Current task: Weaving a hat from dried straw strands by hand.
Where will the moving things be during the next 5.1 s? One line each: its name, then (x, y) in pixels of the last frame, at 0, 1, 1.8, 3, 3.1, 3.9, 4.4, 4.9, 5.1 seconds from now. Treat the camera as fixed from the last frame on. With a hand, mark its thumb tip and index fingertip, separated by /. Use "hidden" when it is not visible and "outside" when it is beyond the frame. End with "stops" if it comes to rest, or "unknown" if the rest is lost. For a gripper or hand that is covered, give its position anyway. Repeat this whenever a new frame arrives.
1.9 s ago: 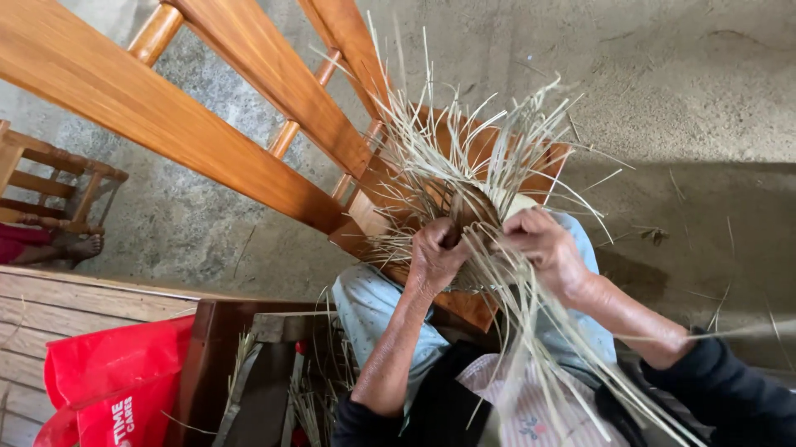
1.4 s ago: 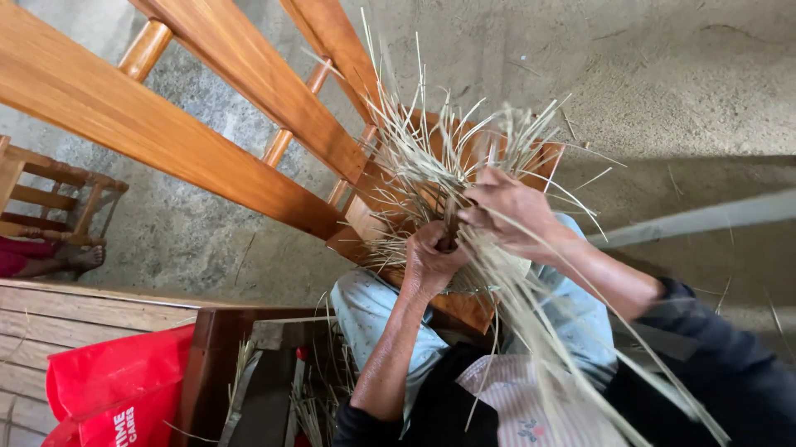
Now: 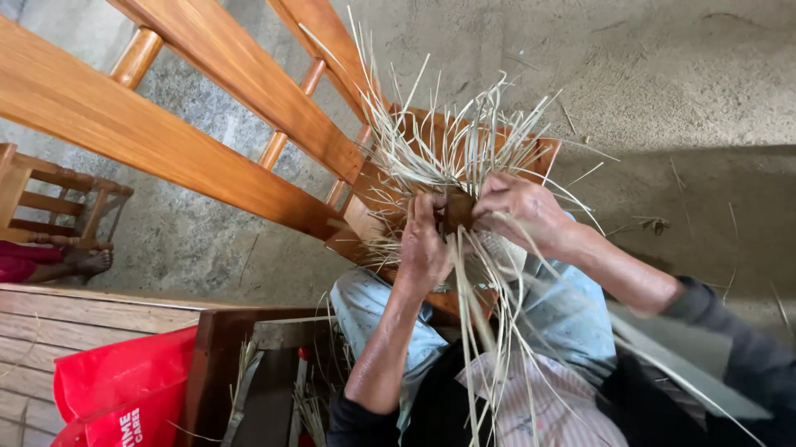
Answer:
left hand: (455, 236)/(445, 206) (485, 240)/(458, 188) (456, 183)/(439, 179) (449, 238)/(449, 240) (449, 237)/(449, 240) (448, 235)/(449, 237) (396, 268)/(399, 260) (434, 244)/(438, 219) (434, 244)/(437, 217)
right hand: (479, 221)/(474, 213) (478, 211)/(479, 212) (494, 316)/(480, 312) (496, 249)/(506, 202) (494, 247)/(507, 201) (486, 223)/(500, 193) (538, 217)/(519, 230) (543, 232)/(505, 224) (550, 219)/(525, 215)

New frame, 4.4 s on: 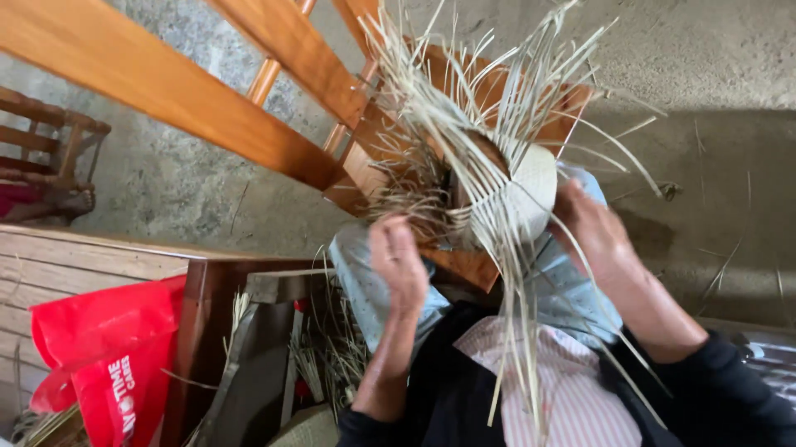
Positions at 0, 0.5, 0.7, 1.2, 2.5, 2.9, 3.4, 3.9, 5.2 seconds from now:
partly woven straw hat: (502, 186) (499, 194) (496, 184) (495, 196) (507, 183) (499, 183) (489, 188) (484, 188) (482, 187)
left hand: (401, 225)/(405, 217) (443, 201)/(449, 174) (444, 201)/(449, 171) (442, 211)/(443, 185) (501, 196)/(497, 189) (492, 186)/(484, 189) (456, 204)/(449, 216) (458, 206)/(452, 206) (461, 199)/(451, 201)
right hand: (565, 176)/(539, 190) (568, 193)/(522, 183) (570, 179)/(541, 174) (561, 207)/(556, 183) (533, 185)/(524, 171) (520, 205)/(530, 170) (522, 194)/(501, 179) (507, 244)/(501, 182) (446, 166)/(475, 158)

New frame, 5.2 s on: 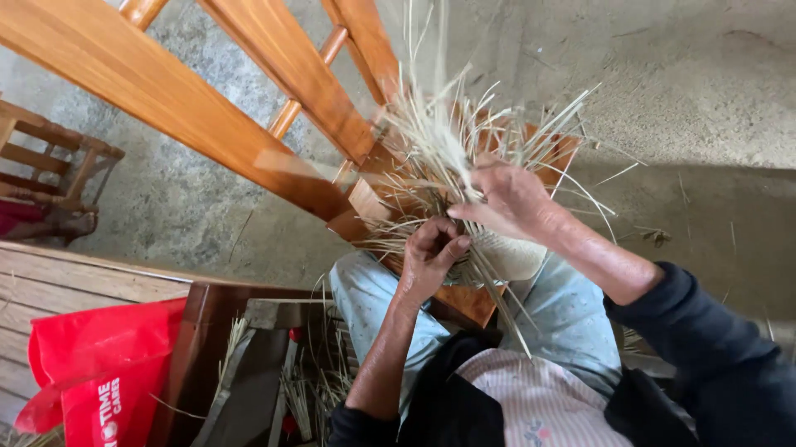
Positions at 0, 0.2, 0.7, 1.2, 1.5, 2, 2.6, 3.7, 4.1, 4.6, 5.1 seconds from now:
left hand: (468, 238)/(458, 239) (469, 238)/(461, 239) (464, 240)/(458, 235) (483, 240)/(465, 241) (481, 235)/(459, 239) (486, 232)/(459, 238) (487, 229)/(462, 238) (495, 228)/(469, 226) (503, 221)/(469, 183) (492, 221)/(466, 177) (502, 219)/(485, 186)
right hand: (455, 206)/(482, 200) (453, 238)/(484, 235) (486, 247)/(488, 242) (473, 221)/(481, 216) (480, 226)/(479, 226) (495, 225)/(496, 223) (507, 232)/(498, 225) (487, 208)/(485, 193) (491, 227)/(505, 207) (508, 234)/(511, 235) (507, 238)/(515, 236)

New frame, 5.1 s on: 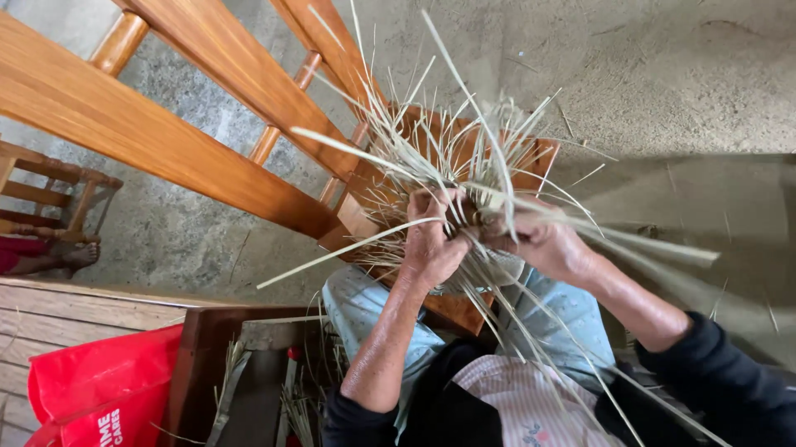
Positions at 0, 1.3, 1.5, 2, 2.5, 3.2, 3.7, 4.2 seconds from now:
left hand: (480, 227)/(461, 195) (425, 214)/(404, 203) (505, 269)/(487, 236) (503, 268)/(484, 232) (472, 234)/(471, 223) (446, 247)/(437, 251) (440, 250)/(431, 259) (440, 250)/(434, 251)
right hand: (487, 245)/(494, 242) (501, 238)/(503, 238) (482, 206)/(489, 209) (490, 210)/(497, 214) (506, 219)/(501, 201) (490, 247)/(491, 224) (504, 266)/(494, 227) (496, 269)/(499, 204)

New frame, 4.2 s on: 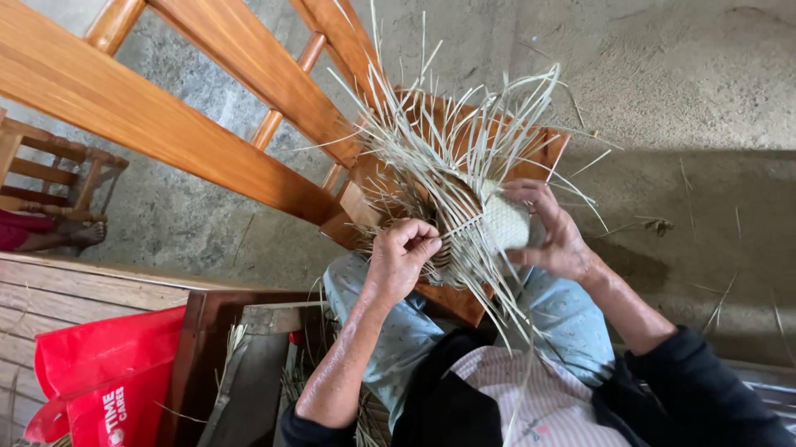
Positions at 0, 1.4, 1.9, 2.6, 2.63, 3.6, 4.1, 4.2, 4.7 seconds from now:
left hand: (443, 241)/(437, 242) (442, 238)/(438, 239) (447, 242)/(439, 240) (454, 240)/(442, 200) (455, 242)/(441, 201) (463, 241)/(452, 182) (454, 244)/(445, 205) (461, 241)/(449, 188) (449, 236)/(437, 220)
right hand: (499, 262)/(505, 195) (518, 271)/(539, 194) (475, 249)/(466, 221) (509, 224)/(486, 215) (509, 225)/(483, 214) (476, 253)/(462, 197) (455, 230)/(457, 200) (445, 228)/(457, 208) (460, 223)/(457, 209)

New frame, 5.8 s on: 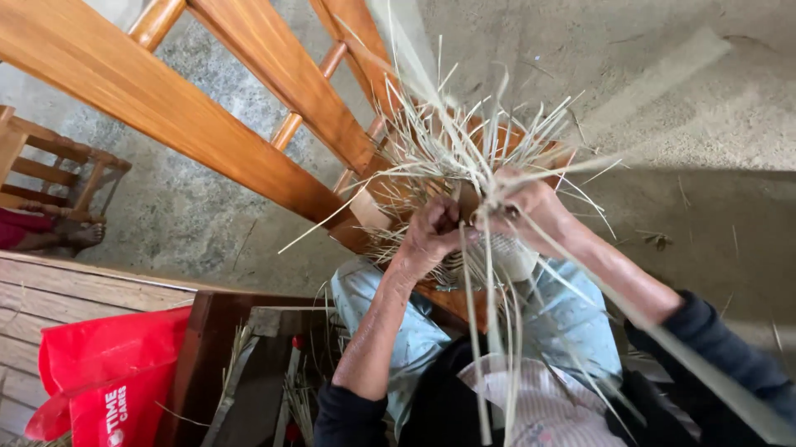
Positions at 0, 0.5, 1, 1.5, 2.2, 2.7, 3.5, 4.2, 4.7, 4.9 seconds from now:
left hand: (481, 235)/(461, 220) (498, 230)/(474, 212) (489, 234)/(469, 208) (496, 225)/(471, 207) (490, 222)/(466, 207) (491, 222)/(454, 183) (435, 156)/(413, 154) (449, 246)/(438, 251) (518, 267)/(499, 222) (517, 266)/(499, 222)
right hand: (487, 197)/(484, 189) (488, 205)/(482, 205) (479, 208)/(483, 201) (477, 220)/(473, 204) (484, 212)/(483, 207) (495, 207)/(491, 215) (505, 302)/(483, 286) (527, 244)/(520, 236) (490, 211)/(498, 210) (495, 206)/(503, 211)

